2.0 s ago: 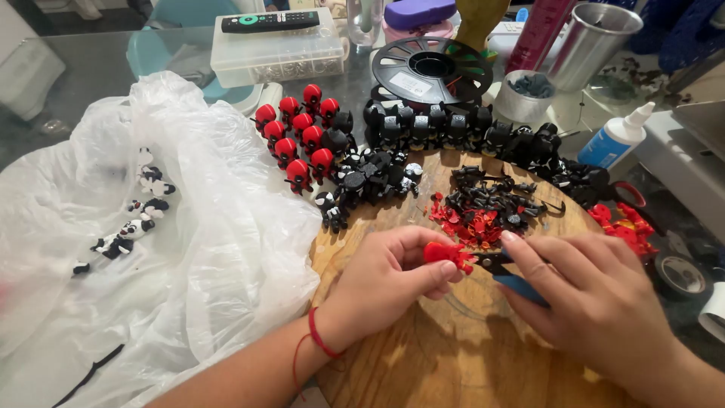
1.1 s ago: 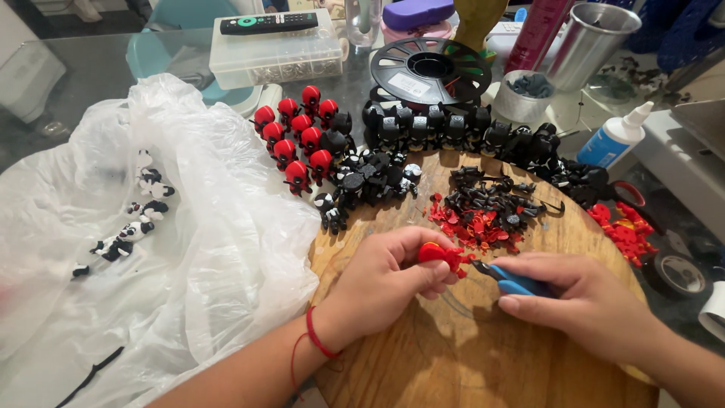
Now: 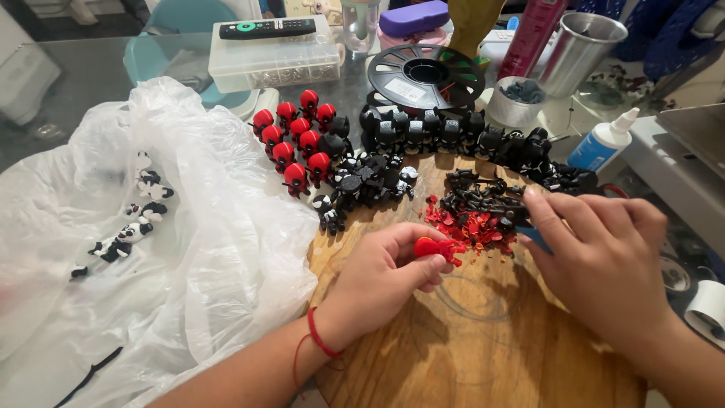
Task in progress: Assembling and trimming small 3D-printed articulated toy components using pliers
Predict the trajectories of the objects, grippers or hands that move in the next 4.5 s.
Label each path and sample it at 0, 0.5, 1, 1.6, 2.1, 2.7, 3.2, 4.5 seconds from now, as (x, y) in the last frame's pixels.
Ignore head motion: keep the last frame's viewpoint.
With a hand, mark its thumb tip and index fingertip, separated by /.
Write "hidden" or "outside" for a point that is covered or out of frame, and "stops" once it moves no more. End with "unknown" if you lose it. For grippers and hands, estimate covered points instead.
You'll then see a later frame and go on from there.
blue-handled cutting pliers: (530, 227) (522, 270) (513, 278) (511, 286) (509, 286) (531, 260) (535, 245) (483, 347)
red and yellow toy figure: (435, 250) (440, 251) (448, 266) (446, 272) (448, 274) (446, 262) (441, 256) (462, 279)
left hand: (443, 260)/(447, 245) (448, 265)/(453, 247) (453, 277)/(463, 263) (452, 283)/(463, 273) (454, 287)/(465, 276) (446, 274)/(457, 260) (447, 267)/(453, 254) (465, 287)/(470, 264)
right hand: (518, 231)/(531, 197) (504, 285)/(504, 234) (501, 290)/(494, 247) (499, 302)/(487, 259) (498, 303)/(490, 258) (513, 278)/(510, 232) (517, 257)/(524, 217) (493, 316)/(494, 276)

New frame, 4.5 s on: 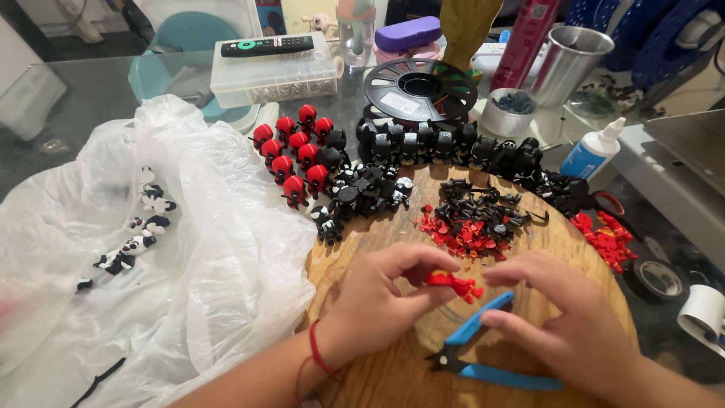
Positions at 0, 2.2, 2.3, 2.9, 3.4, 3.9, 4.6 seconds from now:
red and yellow toy figure: (453, 284) outside outside outside (609, 10) (599, 113) (607, 153)
right hand: (485, 321)/(485, 282) outside outside outside (619, 30)/(620, 18) (606, 132)/(596, 127) (610, 172)/(614, 164)

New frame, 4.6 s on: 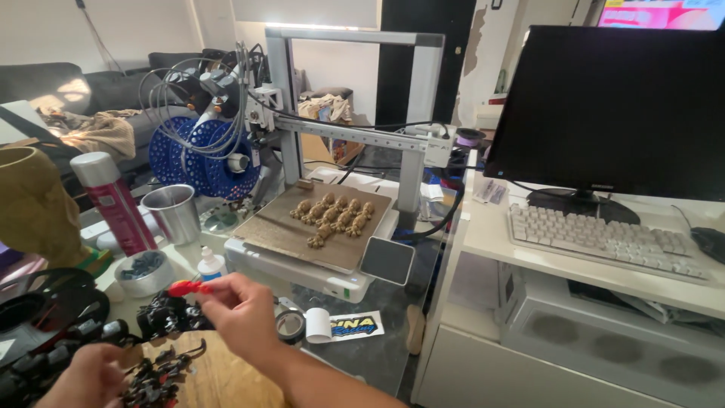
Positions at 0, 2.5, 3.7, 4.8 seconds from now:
red and yellow toy figure: (189, 289) (278, 150) (150, 285) outside
left hand: (136, 392)/(130, 353) outside/(413, 406) outside/(168, 370) outside
right hand: (200, 298)/(201, 290) (282, 158)/(279, 162) (169, 294)/(182, 303) outside

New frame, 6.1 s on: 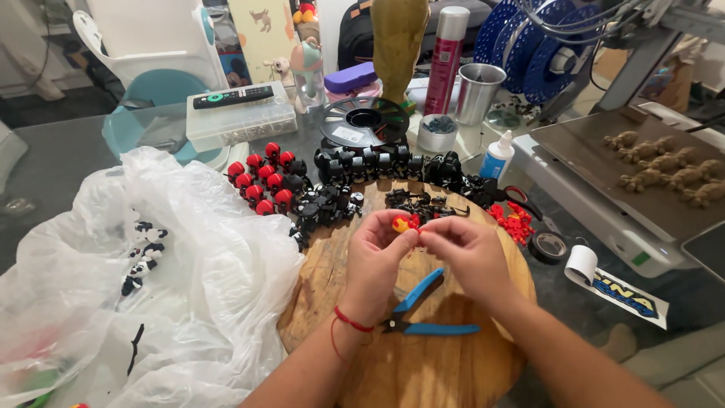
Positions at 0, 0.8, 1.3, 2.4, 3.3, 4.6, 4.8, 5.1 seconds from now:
red and yellow toy figure: (407, 226) (417, 232) (424, 238) hidden hidden hidden hidden hidden
white plastic bag: (149, 295) (149, 295) (149, 295) (149, 295) (149, 295) (149, 295) (149, 295) (111, 356)
left hand: (420, 232)/(411, 213) (429, 240)/(418, 216) (425, 232)/(420, 218) (385, 241)/(390, 214) (387, 252)/(396, 218) (363, 214)/(376, 197) (223, 235)/(229, 239) outside
right hand: (423, 235)/(420, 230) (428, 229)/(425, 224) (428, 232)/(427, 228) (356, 341)/(353, 326) (381, 345)/(374, 331) (379, 326)/(396, 315) (388, 310)/(397, 280) (391, 305)/(395, 269)

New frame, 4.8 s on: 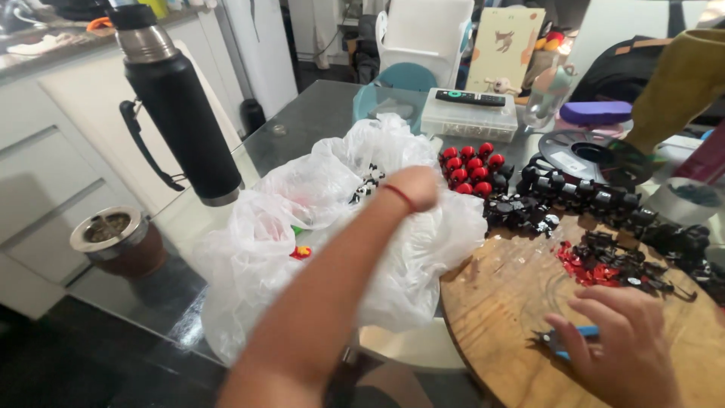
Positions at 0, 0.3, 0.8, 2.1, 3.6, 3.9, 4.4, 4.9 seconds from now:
blue-handled cutting pliers: (566, 340) (566, 340) (566, 340) (566, 340) (566, 340) (584, 324) (632, 285) (612, 289)
red and yellow toy figure: (300, 253) (300, 253) (300, 253) (461, 232) (582, 255) (576, 248) (569, 240) (580, 246)
white plastic bag: (328, 244) (348, 230) (359, 197) stops
left hand: (426, 197)/(427, 203) (295, 150)/(289, 119) (298, 206)/(298, 200) (465, 243)/(466, 235) (577, 258)/(588, 244) (573, 254)/(585, 235) (566, 245)/(576, 226) (577, 253)/(585, 234)
right hand: (549, 325)/(577, 302) (556, 322)/(581, 292) (571, 309)/(585, 288) (604, 296)/(599, 294) (586, 395)/(577, 329) (593, 393)/(573, 340) (604, 313)/(597, 295) (571, 318)/(574, 301)

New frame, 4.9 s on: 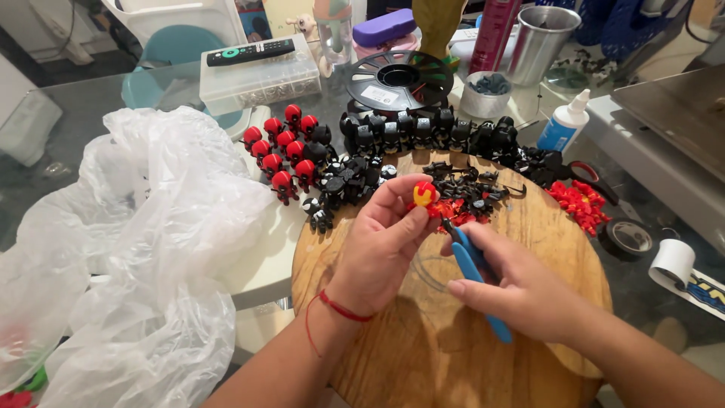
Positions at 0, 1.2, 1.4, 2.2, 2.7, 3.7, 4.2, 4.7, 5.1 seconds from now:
blue-handled cutting pliers: (473, 270) (467, 250) (472, 240) (481, 253) (499, 228) (472, 226) (472, 228) (474, 233) (480, 222)
red and yellow toy figure: (425, 197) (434, 208) (432, 213) (420, 208) (406, 205) (415, 214) (419, 218) (420, 220) (414, 213)
left hand: (424, 212)/(424, 183) (421, 207)/(432, 204) (427, 209)/(427, 221) (432, 207)/(433, 194) (409, 202)/(417, 213) (422, 213)/(426, 215) (427, 217)/(431, 231) (427, 221)/(424, 236) (419, 211)/(424, 224)
right hand: (447, 287)/(444, 258) (453, 273)/(454, 254) (459, 261)/(464, 241) (461, 265)/(445, 250) (479, 241)/(464, 230) (469, 242)/(470, 189) (471, 248)/(473, 187) (477, 247)/(470, 201) (480, 247)/(475, 207)

